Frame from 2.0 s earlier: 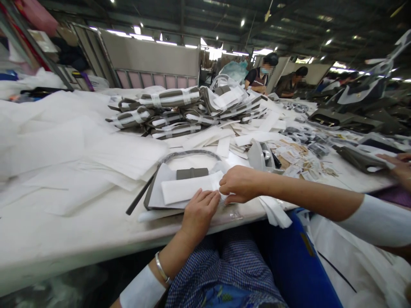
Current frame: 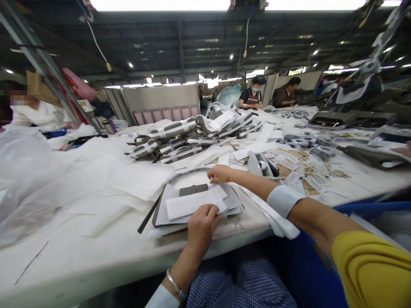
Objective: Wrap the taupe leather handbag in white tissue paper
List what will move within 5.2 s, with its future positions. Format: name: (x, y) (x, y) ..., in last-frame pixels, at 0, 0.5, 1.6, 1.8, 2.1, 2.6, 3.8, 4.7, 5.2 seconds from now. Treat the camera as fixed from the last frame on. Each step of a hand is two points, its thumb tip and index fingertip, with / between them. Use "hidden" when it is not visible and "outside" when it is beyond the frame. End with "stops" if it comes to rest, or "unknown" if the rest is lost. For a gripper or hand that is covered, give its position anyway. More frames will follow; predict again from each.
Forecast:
taupe leather handbag: (193, 198) (196, 196) (205, 191) (201, 191) (200, 192) (198, 192) (210, 192) (209, 201) (209, 201)
white tissue paper strip: hidden hidden hidden hidden hidden (269, 208) (221, 251) (198, 190) (193, 182)
left hand: (219, 215)/(219, 211) (218, 216)/(218, 208) (196, 221)/(202, 204) (196, 221)/(194, 202) (190, 220)/(188, 204) (190, 219)/(187, 204) (203, 220)/(207, 209) (209, 231)/(217, 222) (210, 229)/(217, 220)
right hand: (211, 186)/(210, 182) (213, 195)/(207, 190) (225, 219)/(226, 214) (219, 214)/(220, 208) (251, 201)/(245, 191) (256, 193)/(254, 195) (219, 223)/(214, 225) (189, 179)/(191, 181) (191, 181)/(190, 181)

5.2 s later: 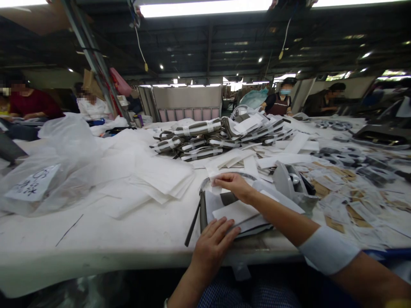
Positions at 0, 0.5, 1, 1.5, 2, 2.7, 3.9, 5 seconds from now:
taupe leather handbag: (231, 207) (239, 204) (236, 205) (237, 208) (241, 206) (245, 207) (246, 207) (238, 206)
white tissue paper strip: (216, 184) (222, 216) (226, 213) (218, 210) (223, 219) (229, 238) (241, 253) (224, 217)
left hand: (231, 239)/(239, 230) (230, 238)/(228, 227) (228, 239)/(234, 226) (226, 239)/(234, 228) (227, 241)/(235, 231) (229, 239)/(237, 229) (228, 238)/(239, 226) (225, 237)/(232, 224)
right hand: (215, 183)/(213, 182) (237, 224)/(226, 224) (233, 206)/(230, 207) (216, 201)/(216, 205) (237, 230)/(228, 222) (245, 269)/(238, 267) (257, 257)/(248, 259) (227, 213)/(230, 214)

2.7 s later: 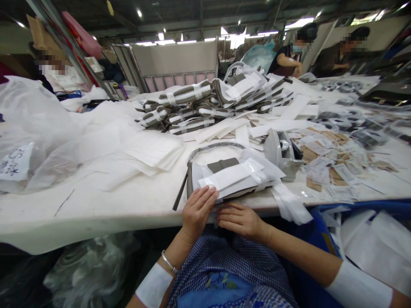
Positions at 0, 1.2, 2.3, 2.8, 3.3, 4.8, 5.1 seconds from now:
taupe leather handbag: (228, 174) (230, 174) (222, 173) (224, 173) (224, 172) (217, 173) (215, 174)
white tissue paper strip: (212, 201) (220, 212) (208, 184) (210, 185) (211, 184) (210, 185) (206, 184)
left hand: (212, 202)/(219, 193) (211, 201)/(221, 190) (208, 200)/(215, 189) (208, 200)/(212, 186) (208, 199)/(213, 186) (206, 199)/(211, 187) (207, 199)/(209, 186)
right hand: (225, 224)/(218, 222) (233, 214)/(224, 216) (212, 180)/(215, 181) (276, 151)/(274, 148) (289, 142)/(287, 145) (229, 198)/(235, 192) (215, 195)/(217, 187)

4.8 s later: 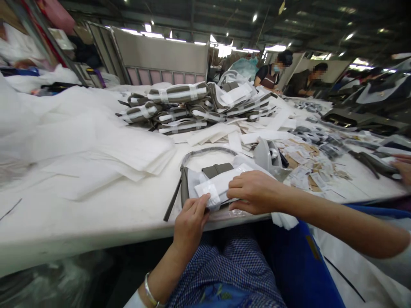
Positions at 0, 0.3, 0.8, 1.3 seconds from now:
right hand: (231, 207)/(236, 200) (214, 204)/(216, 195) (215, 199)/(213, 196) (212, 199)/(210, 191)

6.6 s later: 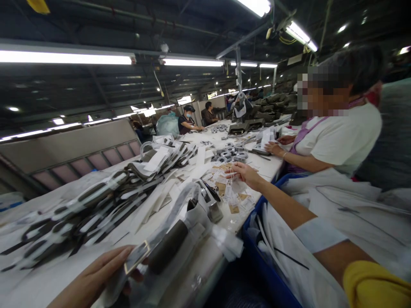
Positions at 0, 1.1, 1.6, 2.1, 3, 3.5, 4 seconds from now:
taupe leather handbag: (164, 250) (140, 287) (150, 273) (148, 274) outside (121, 279) outside
brown hang tag with string: (230, 175) (183, 264) (173, 256) (174, 248) outside (79, 302) outside
left hand: (130, 251)/(143, 249) (170, 230)/(167, 228) (168, 216)/(165, 217) (158, 206)/(157, 211) outside/(66, 289) outside/(81, 285) outside
right hand: (230, 167)/(232, 170) (182, 243)/(182, 228) (182, 253)/(182, 233) (176, 246)/(169, 225) outside outside/(87, 297) outside/(81, 287)

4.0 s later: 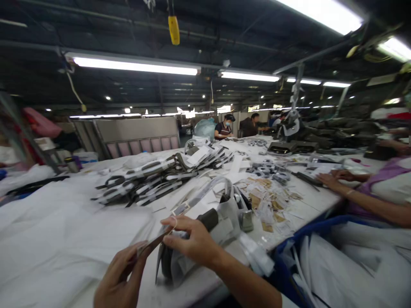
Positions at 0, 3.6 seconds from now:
taupe leather handbag: (202, 231) (203, 150)
left hand: (149, 251)/(143, 243) (188, 223)/(192, 214)
right hand: (165, 238)/(162, 222) (199, 253)/(195, 257)

